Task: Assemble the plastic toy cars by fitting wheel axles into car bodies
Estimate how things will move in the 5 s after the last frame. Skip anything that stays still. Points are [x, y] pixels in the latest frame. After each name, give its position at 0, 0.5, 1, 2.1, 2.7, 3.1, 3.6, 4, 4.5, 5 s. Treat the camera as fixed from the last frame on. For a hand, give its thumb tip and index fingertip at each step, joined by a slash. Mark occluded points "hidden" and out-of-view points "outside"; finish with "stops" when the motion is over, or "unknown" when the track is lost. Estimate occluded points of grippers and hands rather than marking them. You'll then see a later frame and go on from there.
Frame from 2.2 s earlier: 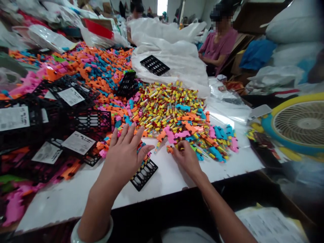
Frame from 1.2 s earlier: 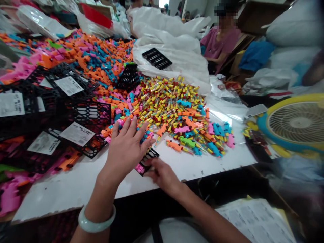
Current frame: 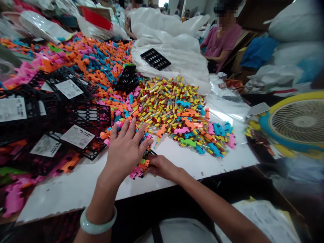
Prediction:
black plastic grid tray: [143, 159] [145, 162] [148, 159] [144, 151] [147, 153] [145, 154] [143, 151] [140, 149] [143, 154] [143, 156]
orange toy car: [161, 131] [161, 130] [161, 148] [146, 165] hidden hidden hidden hidden hidden hidden
green toy car: [188, 142] [188, 142] [188, 142] [188, 142] [188, 142] [175, 139] [152, 157] [139, 154] hidden hidden
orange toy car: hidden hidden hidden hidden hidden hidden [184, 141] [184, 141] [184, 141] [168, 146]
left hand: [149, 140]/[146, 125] [150, 141]/[146, 125] [156, 141]/[153, 127] [145, 170]/[140, 141] [145, 157]/[144, 138] [151, 150]/[149, 134] stops
right hand: [144, 173]/[145, 175] [161, 138]/[163, 139] [151, 161]/[152, 157] [144, 173]/[143, 171] [196, 145]/[196, 140] [171, 153]/[174, 150] [151, 166]/[151, 166] [147, 166]/[143, 162] [189, 145]/[189, 143] [165, 159]/[163, 158]

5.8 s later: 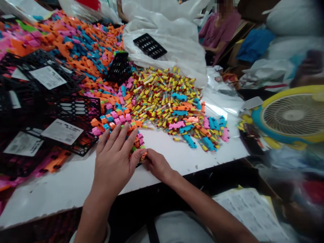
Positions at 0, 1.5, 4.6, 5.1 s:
black plastic grid tray: [133, 148] [141, 152] hidden hidden
blue toy car: [190, 141] [161, 139] hidden hidden
clear plastic bag: hidden hidden [121, 80] [86, 119]
left hand: [141, 149]/[138, 130] [148, 149]/[145, 129] [153, 111]/[148, 98] [152, 112]/[142, 121]
right hand: [144, 162]/[141, 162] [150, 154]/[150, 153] [155, 83]/[153, 91] [147, 136]/[157, 130]

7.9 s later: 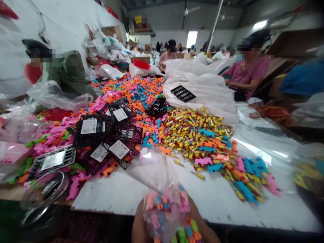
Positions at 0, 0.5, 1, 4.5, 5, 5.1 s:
black plastic grid tray: [172, 219] [181, 237] outside hidden hidden hidden
clear plastic bag: [157, 186] [161, 191] [164, 190] outside outside outside

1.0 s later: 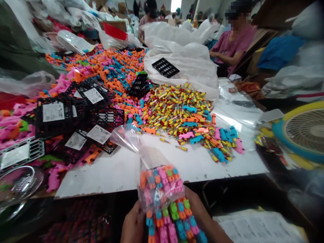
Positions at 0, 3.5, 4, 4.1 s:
clear plastic bag: [149, 165] [175, 203] outside outside
right hand: [175, 194]/[170, 193] [175, 150]/[167, 132] outside outside

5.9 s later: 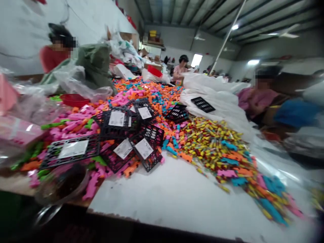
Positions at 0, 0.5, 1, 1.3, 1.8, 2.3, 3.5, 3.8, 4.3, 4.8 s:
black plastic grid tray with label: [146, 151] [169, 170] [190, 188] [203, 198] [208, 204] stops
orange toy car: hidden hidden hidden [247, 155] [193, 164] [193, 167] [192, 167] [192, 166] [193, 170] [191, 170]

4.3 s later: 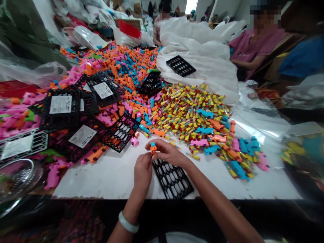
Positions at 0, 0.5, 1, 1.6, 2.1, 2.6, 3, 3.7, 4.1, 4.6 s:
black plastic grid tray with label: [172, 178] [171, 178] [171, 174] [170, 176] [170, 173] [171, 173] [172, 175] [169, 172] [170, 172] [167, 174]
orange toy car: [153, 149] [154, 148] [152, 146] [153, 147] [146, 148] [148, 147] [148, 149] [146, 145] stops
orange toy car: [159, 133] [159, 133] [159, 133] [164, 140] [155, 145] stops
pink toy car: [199, 142] [199, 142] [199, 142] [199, 142] [199, 142] [194, 134] [167, 139] [160, 141] stops
blue toy car: [205, 130] [205, 130] [205, 130] [205, 130] [205, 130] [205, 130] [205, 130] [205, 130] [190, 133] [162, 141]
right hand: [152, 157]/[148, 147] [150, 157]/[147, 148] [161, 142]/[162, 136] [159, 153]/[159, 150] [177, 148]/[173, 144] [195, 143]/[193, 143] [162, 150]/[161, 147] [214, 134]/[216, 130] [185, 141]/[185, 141] [165, 150]/[164, 149]

